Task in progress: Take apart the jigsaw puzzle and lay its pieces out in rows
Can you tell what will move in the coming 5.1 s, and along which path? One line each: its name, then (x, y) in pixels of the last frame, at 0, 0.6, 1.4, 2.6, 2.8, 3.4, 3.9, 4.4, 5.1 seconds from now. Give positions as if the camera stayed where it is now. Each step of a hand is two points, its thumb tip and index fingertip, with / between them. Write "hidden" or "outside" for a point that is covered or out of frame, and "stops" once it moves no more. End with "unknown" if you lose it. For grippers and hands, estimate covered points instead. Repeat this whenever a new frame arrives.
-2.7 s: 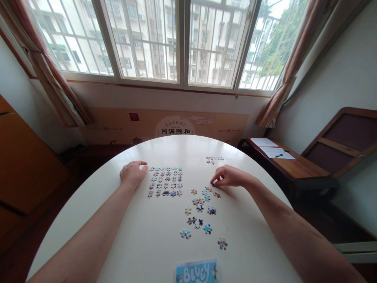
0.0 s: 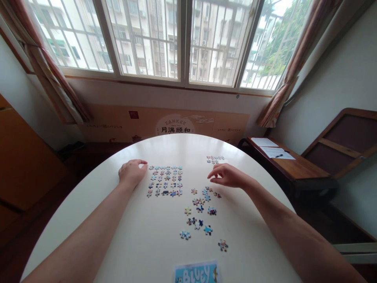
tan patterned jigsaw piece: (209, 189) (209, 189) (221, 163) stops
brownish patterned jigsaw piece: (217, 194) (217, 194) (217, 194) (217, 194) (218, 194) (228, 166) (225, 162) stops
right hand: (212, 181)/(208, 180) (211, 190)/(206, 189) (224, 164)/(220, 164) (221, 189)/(216, 187) (222, 197)/(215, 197) (230, 167)/(226, 166) (227, 162)/(224, 162) (226, 161)/(222, 159) (225, 159)/(222, 158)

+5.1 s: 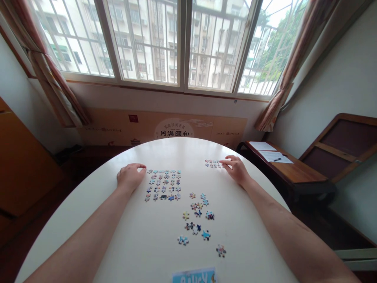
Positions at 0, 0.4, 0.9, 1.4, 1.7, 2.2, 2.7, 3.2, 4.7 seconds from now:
pinkish orange jigsaw piece: (193, 196) (193, 195) (209, 173) stops
light blue jigsaw piece: (203, 197) (203, 197) (203, 197) (203, 197) (203, 197) (203, 197) (210, 188) (215, 173) (213, 170)
right hand: (224, 163)/(220, 162) (201, 194)/(191, 197) (217, 176)/(208, 174) (215, 174)/(207, 170) (216, 174)/(208, 170) (214, 176)/(205, 175) (213, 188)/(209, 189) (218, 174)/(215, 175) (210, 203)/(206, 202)

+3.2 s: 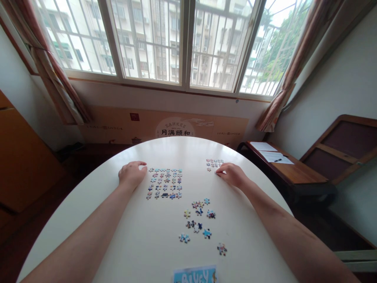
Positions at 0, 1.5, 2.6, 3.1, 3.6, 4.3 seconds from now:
light blue jigsaw piece: (207, 201) (207, 199) (219, 170) stops
right hand: (218, 173)/(215, 175) (211, 202)/(207, 200) (222, 169)/(219, 169) (221, 170)/(218, 170) (212, 189)/(213, 189) (216, 215)/(215, 211)

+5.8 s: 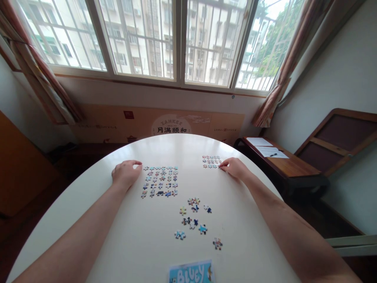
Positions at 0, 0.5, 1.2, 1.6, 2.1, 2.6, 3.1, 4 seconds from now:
navy and white jigsaw piece: (207, 209) (207, 209) (210, 204) (226, 173) (223, 166) (223, 166) (222, 168) hidden
pink and purple jigsaw piece: (191, 201) (191, 201) (191, 201) (191, 201) (191, 201) (191, 201) (191, 201) (207, 172)
right hand: (223, 168)/(219, 167) (222, 166)/(220, 166) (213, 205)/(216, 204) (226, 174)/(231, 175) (223, 166)/(229, 168) (225, 162)/(231, 169) (198, 198)/(194, 198) (209, 172)/(207, 173)

